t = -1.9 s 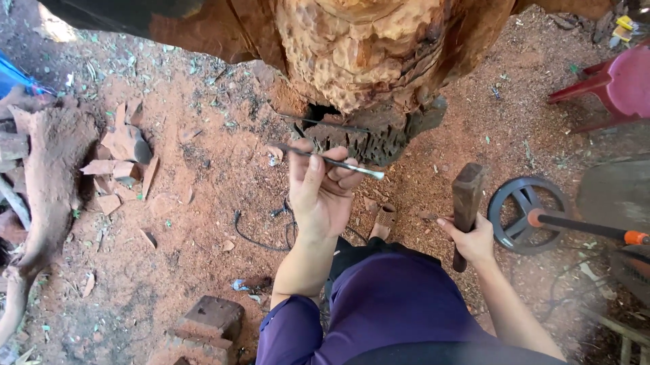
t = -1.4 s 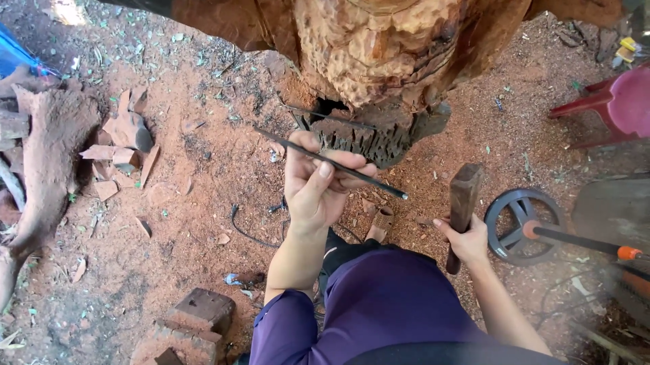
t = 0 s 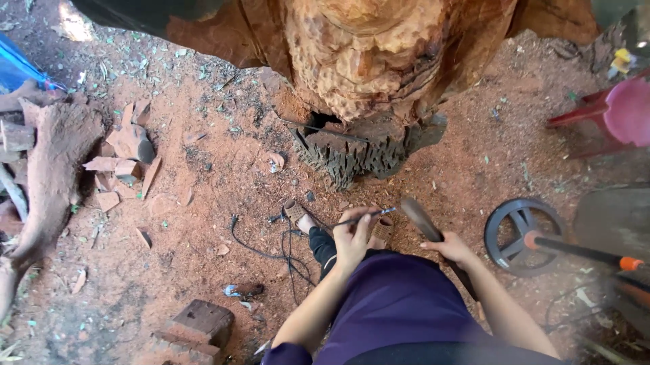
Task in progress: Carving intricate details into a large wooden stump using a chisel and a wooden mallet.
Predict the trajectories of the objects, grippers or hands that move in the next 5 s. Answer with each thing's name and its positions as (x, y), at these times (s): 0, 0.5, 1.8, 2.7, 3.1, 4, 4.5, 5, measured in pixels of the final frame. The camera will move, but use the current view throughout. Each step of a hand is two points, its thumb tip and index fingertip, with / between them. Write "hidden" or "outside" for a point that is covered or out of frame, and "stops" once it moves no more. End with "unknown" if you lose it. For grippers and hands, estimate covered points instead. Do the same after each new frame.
thin metal chisel: (357, 219) (354, 214) (378, 154) (450, 99) hidden hidden (437, 194) (412, 157)
dark wooden mallet: (437, 241) (450, 262) (453, 242) (641, 93) (611, 195) (512, 210) (512, 211) (519, 223)
left hand: (368, 214)/(369, 210) (358, 209)/(360, 206) (385, 155)/(398, 143) (483, 106)/(469, 91) (364, 209)/(363, 187) unknown
right hand: (420, 245)/(431, 245) (444, 269)/(450, 270) (438, 242)/(449, 236) (587, 118)/(617, 91) (564, 193)/(581, 180) (488, 222)/(498, 207) (484, 218)/(493, 206) (487, 222)/(495, 216)

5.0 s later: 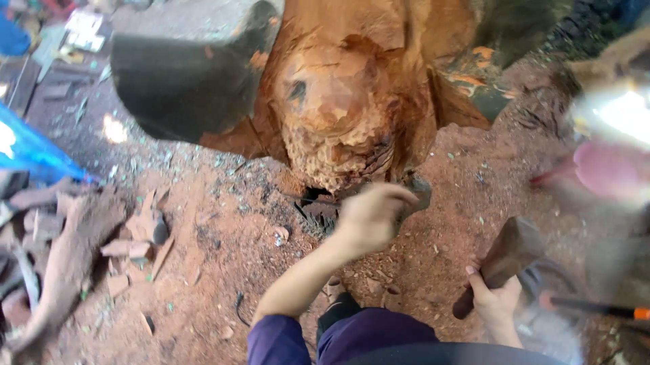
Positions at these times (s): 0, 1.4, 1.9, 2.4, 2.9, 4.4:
thin metal chisel: (381, 208) (314, 171) (316, 175) (319, 186) (340, 187) (337, 177)
dark wooden mallet: (500, 266) (388, 273) (296, 267) (305, 280) (330, 306) (384, 284)
left hand: (390, 204)/(416, 197) (332, 166)/(324, 163) (333, 170)/(326, 165) (340, 169)/(333, 165) (356, 167)/(353, 166) (354, 167)/(348, 169)
right hand: (471, 267)/(478, 261) (378, 300)/(392, 279) (301, 285)/(305, 254) (314, 291)/(315, 261) (344, 307)/(339, 274) (387, 314)/(383, 266)

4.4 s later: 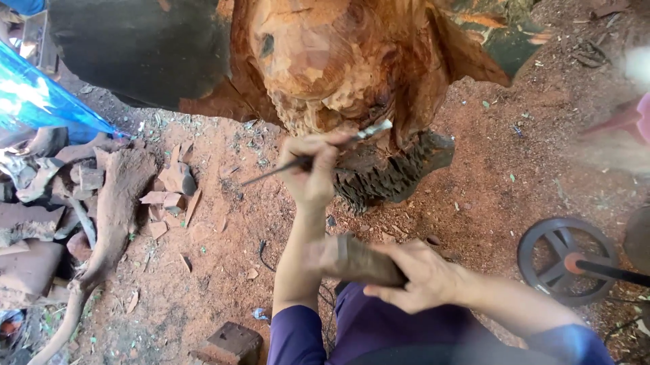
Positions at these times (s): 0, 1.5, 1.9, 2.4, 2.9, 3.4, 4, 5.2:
thin metal chisel: (315, 154) (315, 150) (316, 145) (327, 158) (361, 176) (370, 193) (298, 152) (309, 147)
dark wooden mallet: (368, 264) (322, 285) (301, 229) (319, 248) (377, 263) (482, 209) (402, 258) (390, 241)
left hand: (335, 143)/(327, 146) (333, 132)/(326, 136) (334, 128)/(326, 135) (344, 130)/(336, 137) (385, 159)/(375, 157) (383, 192)/(382, 192) (318, 181)/(316, 165) (312, 181)/(325, 167)
right hand: (367, 294)/(368, 246) (340, 291)/(335, 256) (304, 263)/(312, 223) (323, 280)/(327, 234) (387, 286)/(390, 240) (453, 227)/(458, 207) (371, 255)/(387, 237) (358, 216)/(369, 214)

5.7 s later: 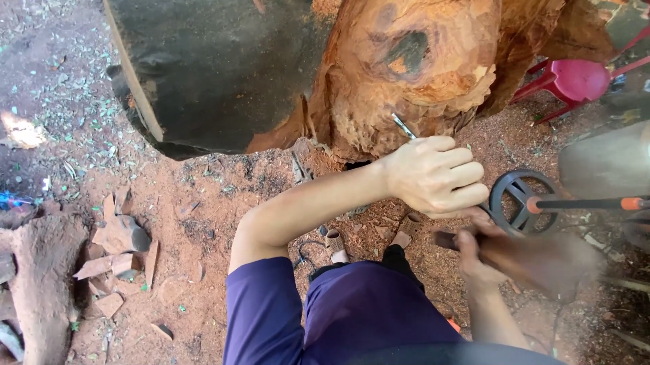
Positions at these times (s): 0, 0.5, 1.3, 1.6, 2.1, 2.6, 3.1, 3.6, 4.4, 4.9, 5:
thin metal chisel: (449, 174) (443, 187) (461, 195) (473, 194) (500, 191) (469, 155) (456, 142) (455, 146) (462, 163) (457, 164) (456, 166)
dark wooden mallet: (520, 258) (517, 278) (517, 233) (605, 263) (542, 234) (534, 231) (529, 212) (515, 205) (515, 214) (544, 246) (553, 257)
left hand: (485, 220)/(473, 192) (470, 235)/(452, 199) (505, 238)/(491, 215) (527, 234)/(508, 210) (557, 232)/(533, 207) (523, 190)/(499, 174) (509, 174)/(494, 158) (501, 177)/(490, 161) (517, 213)/(501, 186) (506, 211)/(494, 190) (505, 220)/(493, 196)
right hand: (463, 228)/(477, 221) (471, 257)/(484, 253) (470, 238)/(494, 227) (521, 252)/(557, 228) (481, 233)/(486, 242) (477, 240)/(482, 241) (467, 220)/(460, 220) (442, 213)/(448, 218) (445, 223)/(456, 228) (464, 239)/(475, 245) (470, 237)/(480, 245)

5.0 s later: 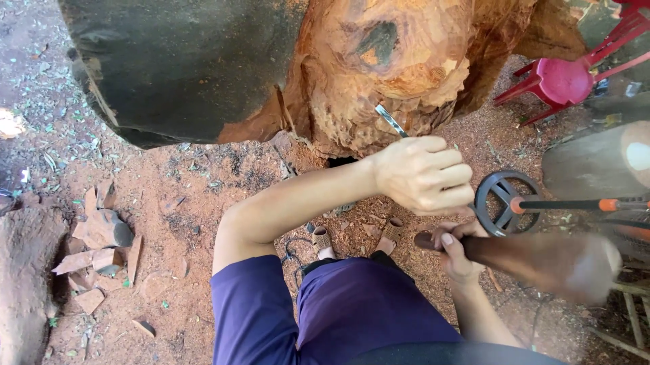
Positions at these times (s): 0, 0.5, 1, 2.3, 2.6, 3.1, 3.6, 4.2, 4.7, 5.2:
thin metal chisel: (429, 162) (427, 167) (423, 173) (424, 143) (417, 142) (427, 142) (397, 176) (377, 203) (384, 176) (389, 155)
dark wooden mallet: (523, 255) (524, 281) (502, 268) (483, 224) (468, 217) (459, 209) (468, 207) (480, 228) (486, 231) (450, 255)
left hand: (473, 217)/(463, 193) (463, 221)/(452, 196) (459, 228)/(448, 201) (457, 172)/(452, 160) (446, 169)/(438, 160) (465, 175)/(459, 160) (423, 191)/(436, 179) (380, 202)/(368, 194) (396, 176)/(381, 174) (403, 151)/(398, 156)
right hand: (446, 234)/(456, 242) (447, 215)/(449, 227) (434, 224)/(437, 234) (428, 227)/(435, 232) (417, 224)/(417, 225) (401, 217)/(402, 218) (422, 224)/(424, 226) (448, 245)/(452, 254) (459, 250)/(468, 256) (424, 271)/(430, 274)

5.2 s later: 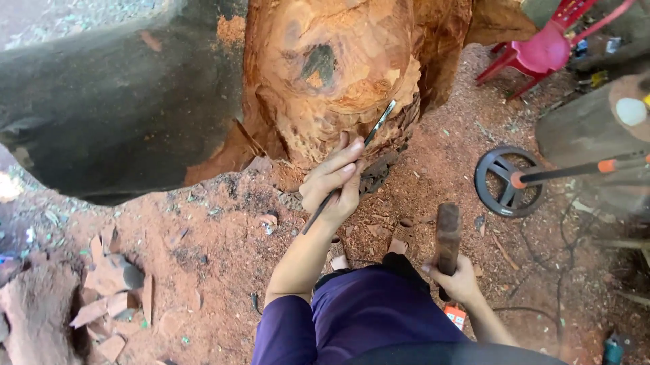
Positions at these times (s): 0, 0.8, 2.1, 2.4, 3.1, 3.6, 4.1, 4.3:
thin metal chisel: (348, 168) (352, 166) (354, 167) (361, 168) (381, 172) (276, 251) (357, 290) (348, 308)
dark wooden mallet: (447, 246) (404, 258) (355, 256) (355, 279) (363, 297) (428, 228) (471, 221) (481, 251)
left hand: (362, 162)/(357, 168) (363, 170)/(360, 161) (365, 161)/(368, 170) (373, 160)/(377, 167) (389, 160)/(390, 166) (275, 233)/(276, 227) (352, 283)/(353, 287) (346, 298)/(345, 302)
right hand: (424, 267)/(430, 269) (397, 277)/(410, 265) (373, 263)/(372, 245) (380, 276)/(375, 253) (389, 291)/(381, 262) (439, 250)/(440, 226) (470, 235)/(475, 233) (488, 265)/(493, 264)

